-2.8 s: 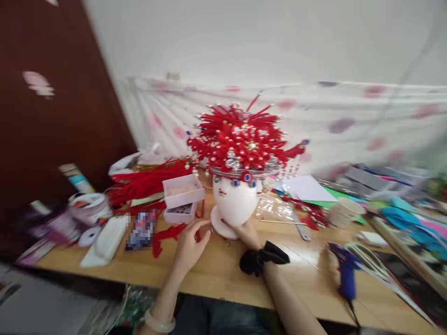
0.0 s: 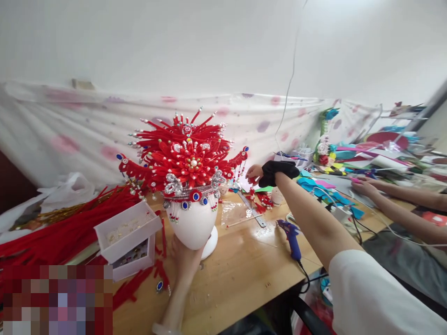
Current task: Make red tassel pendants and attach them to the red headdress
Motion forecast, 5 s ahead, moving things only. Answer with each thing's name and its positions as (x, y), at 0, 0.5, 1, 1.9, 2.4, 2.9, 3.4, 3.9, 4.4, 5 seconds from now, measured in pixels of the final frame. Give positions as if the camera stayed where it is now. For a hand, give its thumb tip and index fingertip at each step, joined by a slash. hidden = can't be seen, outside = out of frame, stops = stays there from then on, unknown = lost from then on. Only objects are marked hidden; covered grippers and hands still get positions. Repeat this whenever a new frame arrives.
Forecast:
white mannequin head with red headdress: (191, 195) hidden hidden hidden (180, 171) (185, 174) (190, 171) stops
red tassel pendant with pearls: (251, 194) (261, 186) (260, 217) (274, 224) (276, 222) (278, 233) (256, 224) (232, 253) (243, 258) (247, 256)
right hand: (246, 158)/(247, 158) (255, 157)/(257, 161) (259, 183)/(259, 187) (278, 194)/(274, 193) (284, 191)/(283, 192) (291, 197)/(289, 198) (262, 181)/(265, 182) (250, 240)/(246, 257) (250, 241)/(243, 247) (246, 251)/(243, 250)

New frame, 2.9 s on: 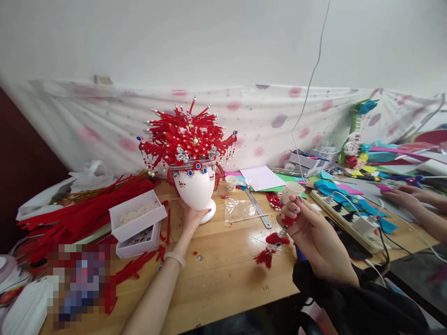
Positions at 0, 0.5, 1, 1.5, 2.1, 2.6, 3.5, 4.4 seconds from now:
red tassel pendant with pearls: (278, 236) (254, 223) (230, 248) (243, 249) (247, 246) (243, 249) (242, 245) (242, 244)
left hand: (209, 209)/(188, 194) (263, 264)/(253, 231) (238, 250)/(239, 249) (241, 260)/(238, 252) (235, 247)/(232, 251) stops
right hand: (295, 199)/(293, 200) (265, 180)/(267, 181) (248, 240)/(243, 256) (247, 241)/(240, 245) (241, 250)/(239, 248) (243, 248)/(244, 253) (245, 236)/(240, 243) (241, 236)/(241, 244)

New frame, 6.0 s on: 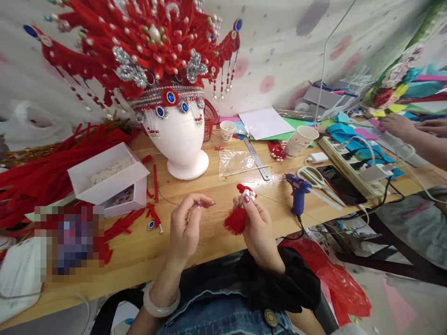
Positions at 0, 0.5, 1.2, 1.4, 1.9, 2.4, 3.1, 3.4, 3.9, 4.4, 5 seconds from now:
red tassel pendant with pearls: (240, 207) (242, 203) (251, 196) (250, 198) (251, 196) (254, 195) (253, 201) (250, 205) (252, 203) (266, 192) (273, 162)
left hand: (201, 204)/(211, 205) (239, 213)/(226, 203) (234, 219)/(228, 213) (230, 204)/(224, 203) (244, 212)/(240, 216) (224, 204)/(226, 212) (249, 223)/(248, 227) (251, 241)/(245, 246) (236, 216)/(232, 204) (238, 228)/(239, 227) (210, 197)/(205, 201)
right hand: (244, 196)/(237, 201) (242, 199)/(235, 206) (244, 198)/(242, 201) (248, 196)/(243, 200) (244, 197)/(242, 200) (250, 193)/(246, 198) (252, 196)/(246, 204) (248, 198)/(240, 202) (255, 193)/(247, 200) (271, 184)/(261, 190) (283, 152)/(271, 158)

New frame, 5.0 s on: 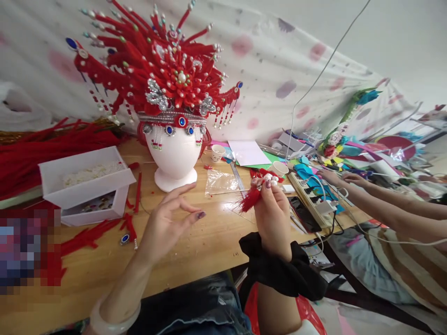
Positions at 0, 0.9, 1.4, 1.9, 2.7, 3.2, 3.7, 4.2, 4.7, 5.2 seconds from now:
red tassel pendant with pearls: (257, 187) (259, 173) (248, 174) (244, 181) (236, 185) (234, 183) (235, 189) (235, 191) (249, 185) (243, 186)
left hand: (201, 211)/(196, 215) (180, 210)/(179, 218) (220, 185)/(223, 183) (225, 188)/(230, 188) (229, 194)/(227, 197) (226, 190)/(219, 196) (224, 192)/(218, 198) (221, 190)/(215, 197) (212, 222)/(206, 231) (223, 202)/(221, 189)
right hand: (266, 181)/(256, 183) (268, 161)/(253, 164) (249, 165)/(239, 171) (245, 176)/(241, 182) (237, 183)/(235, 186) (233, 183)/(232, 186) (238, 182)/(231, 179) (237, 185)/(232, 177) (253, 179)/(249, 174) (246, 178)/(242, 173)

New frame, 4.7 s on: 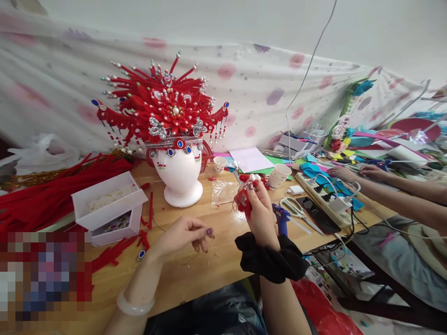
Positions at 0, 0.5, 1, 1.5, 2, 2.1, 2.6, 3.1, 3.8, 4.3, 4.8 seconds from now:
red tassel pendant with pearls: (246, 191) (239, 192) (240, 186) (250, 179) (241, 181) (243, 181) (249, 178) (242, 178) (237, 181) (248, 176) (235, 181)
left hand: (216, 229)/(212, 239) (222, 209)/(221, 198) (223, 218)/(219, 236) (195, 220)/(185, 237) (222, 193)/(227, 201) (218, 194)/(221, 205) (207, 205)/(206, 216) (200, 204)/(203, 193) (208, 199)/(212, 213) (170, 220)/(168, 229) (199, 186)/(200, 168)
right hand: (248, 185)/(245, 181) (240, 185)/(237, 181) (243, 177)/(242, 175) (252, 170)/(248, 166) (245, 170)/(242, 167) (247, 170)/(244, 168) (254, 163)/(253, 167) (245, 167)/(243, 165) (244, 165)/(246, 167) (252, 165)/(251, 163) (237, 171)/(232, 169)

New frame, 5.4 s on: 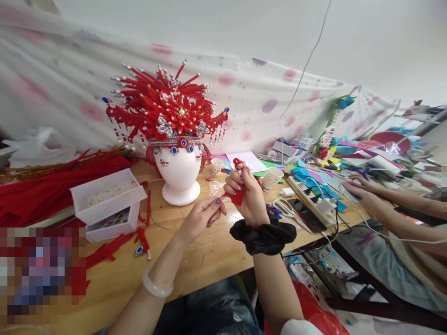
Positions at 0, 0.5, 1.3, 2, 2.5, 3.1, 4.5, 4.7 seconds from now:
red tassel pendant with pearls: (237, 181) (239, 190) (244, 191) (240, 194) (238, 194) (239, 194) (232, 191) (225, 190)
left hand: (222, 197)/(223, 214) (205, 203)/(211, 220) (209, 207)/(213, 221) (226, 204)/(231, 211) (220, 204)/(218, 200) (179, 214)/(178, 216) (198, 200)/(197, 203) (209, 191)/(211, 188)
right hand: (243, 165)/(241, 170) (249, 166)/(247, 178) (253, 169)/(255, 179) (247, 171)/(249, 180) (245, 171)/(247, 181) (248, 168)/(248, 183) (233, 174)/(233, 179) (227, 178)/(224, 183)

